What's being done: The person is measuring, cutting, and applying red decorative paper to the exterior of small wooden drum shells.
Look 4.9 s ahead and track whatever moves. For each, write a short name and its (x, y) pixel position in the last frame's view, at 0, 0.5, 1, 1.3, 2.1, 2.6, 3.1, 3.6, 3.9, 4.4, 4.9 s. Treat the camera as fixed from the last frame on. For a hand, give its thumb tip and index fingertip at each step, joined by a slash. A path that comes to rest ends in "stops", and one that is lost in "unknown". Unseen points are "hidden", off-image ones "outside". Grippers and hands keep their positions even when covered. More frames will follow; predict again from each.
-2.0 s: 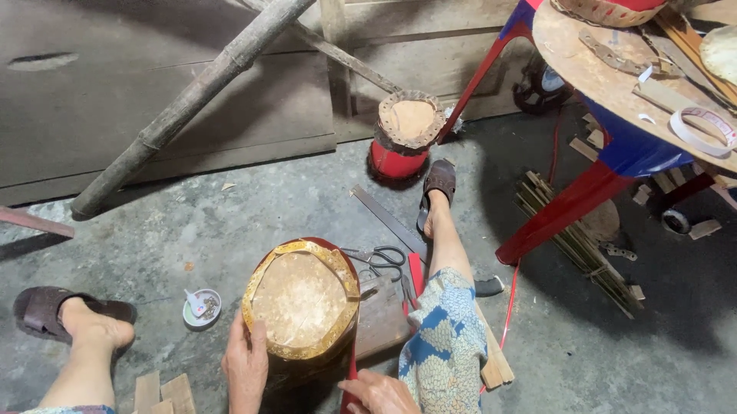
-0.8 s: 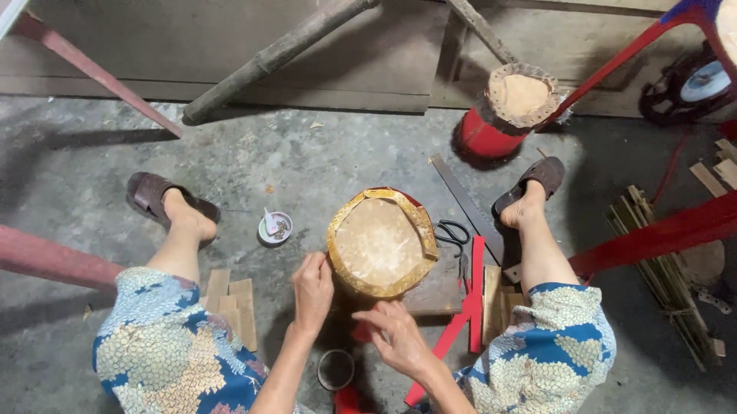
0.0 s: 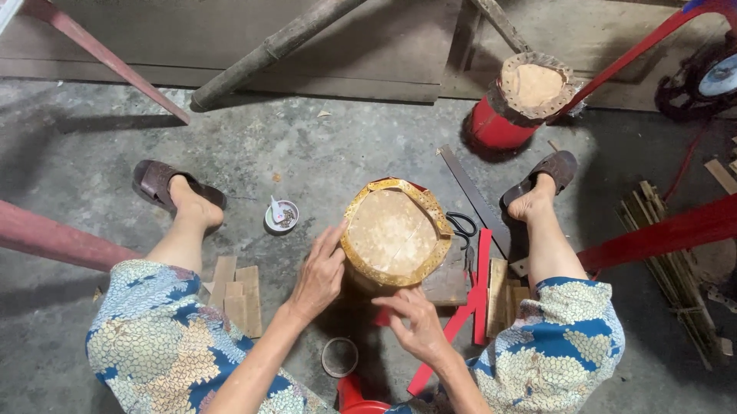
wooden drum with gold rim: (395, 239) (396, 233) (403, 226) (403, 222) (407, 222) (407, 220) (400, 187) (366, 111) (355, 112) (343, 135) (343, 135)
wide red paper sheet: (382, 316) (383, 311) (384, 294) (389, 289) (394, 289) (440, 302) (422, 290) (395, 224) (380, 209) (414, 186) (433, 189)
left hand: (338, 263)/(342, 262) (341, 257)/(354, 247) (355, 255)/(353, 255) (356, 255)/(366, 244) (363, 257)/(377, 237) (374, 247)/(340, 224) (384, 234)/(361, 198) (372, 169)/(338, 148) (357, 163)/(331, 146) (344, 156)/(307, 149) (414, 255)/(402, 238)
right hand: (395, 317)/(375, 304) (394, 313)/(377, 300) (392, 296)/(388, 290) (391, 293)/(404, 286) (407, 287)/(414, 286) (460, 238)/(449, 223) (441, 234)/(443, 216) (405, 168)/(429, 154) (371, 158)/(409, 145) (427, 190)/(436, 180) (419, 287)/(415, 255)

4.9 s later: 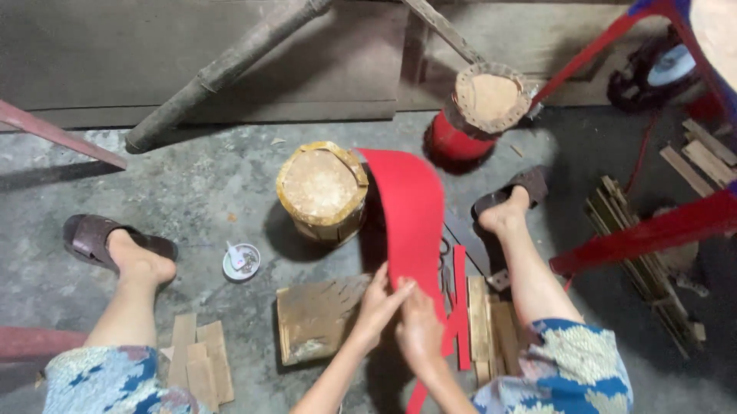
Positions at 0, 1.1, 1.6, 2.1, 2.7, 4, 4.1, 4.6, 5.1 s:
wide red paper sheet: (412, 213) (354, 183) (368, 216) (369, 218) (373, 222) (377, 216) stops
narrow red paper strip: (446, 339) (446, 339) (446, 339) (446, 339) (426, 369) (392, 314) (392, 314) (394, 318) (396, 319)
left hand: (401, 283)/(387, 265) (332, 271)/(301, 246) (338, 298)/(314, 275) (343, 302)/(320, 277) (344, 305)/(319, 280) (332, 307)/(333, 299) (333, 309)/(335, 301) (334, 315)/(338, 310) (334, 312)/(339, 310)
right hand: (410, 315)/(401, 282) (392, 282)/(393, 279) (388, 294)/(407, 270) (425, 274)/(430, 268) (456, 305)/(465, 304) (463, 302)/(468, 301) stops

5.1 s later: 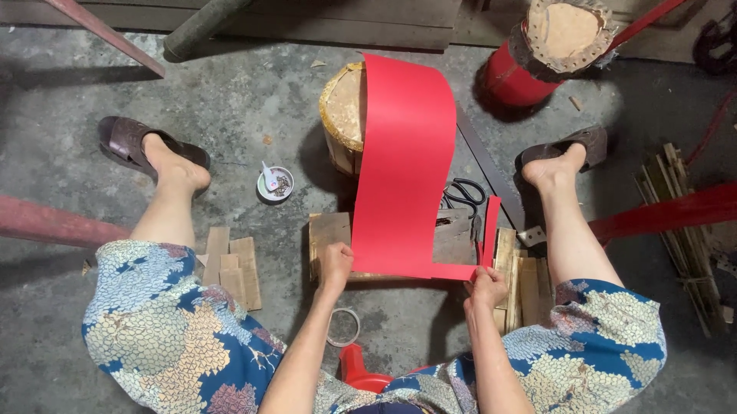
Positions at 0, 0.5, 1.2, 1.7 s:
narrow red paper strip: (419, 268) (422, 270) (423, 257) (413, 244)
left hand: (350, 258)/(355, 257) (351, 259)/(356, 257) (356, 234)/(340, 216) (352, 209)/(354, 208)
right hand: (481, 266)/(488, 266) (445, 271)/(451, 278) (417, 267)/(427, 269) (421, 238)/(423, 247)

